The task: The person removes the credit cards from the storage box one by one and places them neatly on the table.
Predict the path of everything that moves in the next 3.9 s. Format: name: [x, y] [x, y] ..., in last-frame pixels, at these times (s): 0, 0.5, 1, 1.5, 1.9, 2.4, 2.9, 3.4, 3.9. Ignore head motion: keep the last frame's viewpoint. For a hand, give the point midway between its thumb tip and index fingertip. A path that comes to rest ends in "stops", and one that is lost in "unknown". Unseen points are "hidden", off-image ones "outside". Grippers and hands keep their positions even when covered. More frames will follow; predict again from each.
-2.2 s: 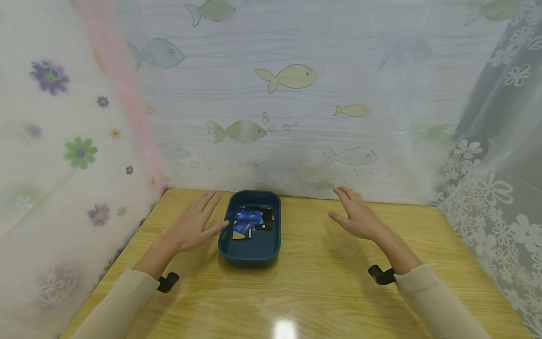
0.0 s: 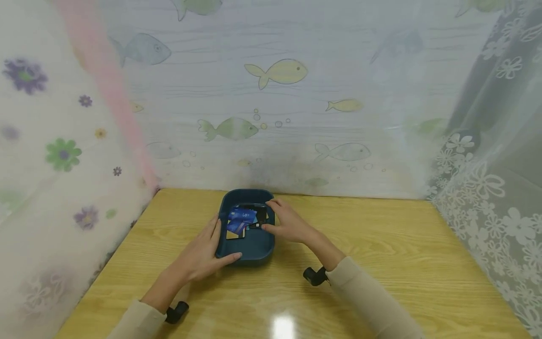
right hand: [262, 213] [241, 213] [242, 212] [245, 214] [245, 217] [245, 215] [245, 208] [248, 201] [256, 201]

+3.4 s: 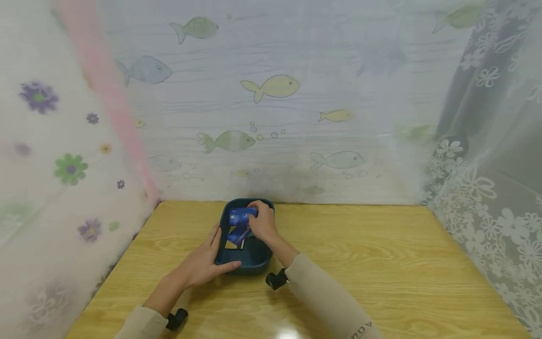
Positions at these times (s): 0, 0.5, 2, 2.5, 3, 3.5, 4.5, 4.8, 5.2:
blue Visa card: [244, 217] [251, 216] [282, 218] [292, 215] [295, 216] [298, 218] stops
right hand: [247, 210] [254, 209] [285, 211] [293, 208] [299, 209] [301, 213] stops

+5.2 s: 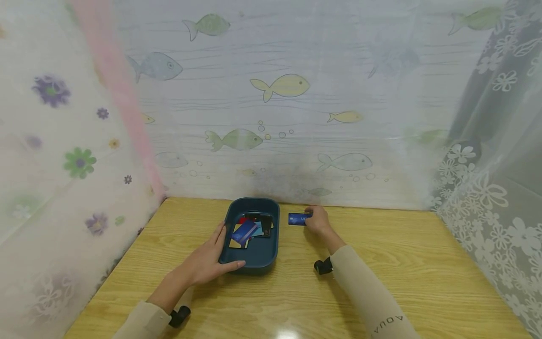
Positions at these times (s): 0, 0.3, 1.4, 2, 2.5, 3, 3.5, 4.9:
right hand: [305, 216] [305, 216] [296, 212] [289, 215] [279, 217] [263, 220] [249, 224] [244, 226]

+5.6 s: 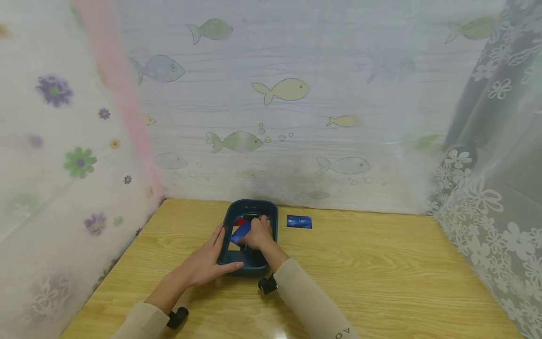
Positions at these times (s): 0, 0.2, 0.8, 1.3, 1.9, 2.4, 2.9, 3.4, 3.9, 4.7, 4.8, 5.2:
blue card with light stripe: [242, 232] [241, 232] [241, 234] [242, 232] [250, 227] [259, 225] [269, 223] [280, 222] [294, 220] [318, 219] [320, 219] [324, 220]
right hand: [242, 234] [242, 233] [244, 227] [244, 220] [252, 218] [261, 215] [273, 215] [285, 212] [301, 213] [324, 212] [326, 212] [330, 215]

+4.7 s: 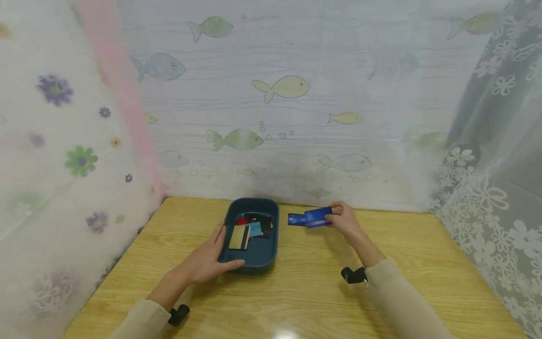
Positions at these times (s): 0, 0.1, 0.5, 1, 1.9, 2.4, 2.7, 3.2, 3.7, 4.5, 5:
right hand: [325, 210] [327, 211] [332, 213] [332, 215] [333, 217] [332, 218] [331, 219] [331, 219] [326, 216] [305, 215] [291, 216]

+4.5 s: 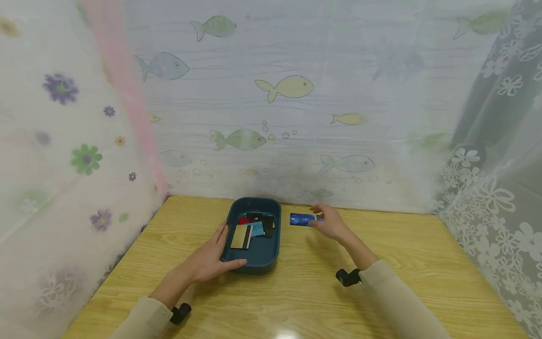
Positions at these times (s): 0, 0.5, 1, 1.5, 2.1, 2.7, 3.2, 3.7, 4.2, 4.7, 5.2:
gold card with black stripe: [241, 236] [241, 236] [241, 236] [241, 236] [241, 236] [241, 236] [240, 237] [241, 237] [242, 235] [243, 235] [255, 238]
right hand: [307, 215] [294, 216] [282, 219] [268, 222] [253, 227] [243, 228] [241, 230] [241, 234] [244, 226] [244, 223] [255, 226]

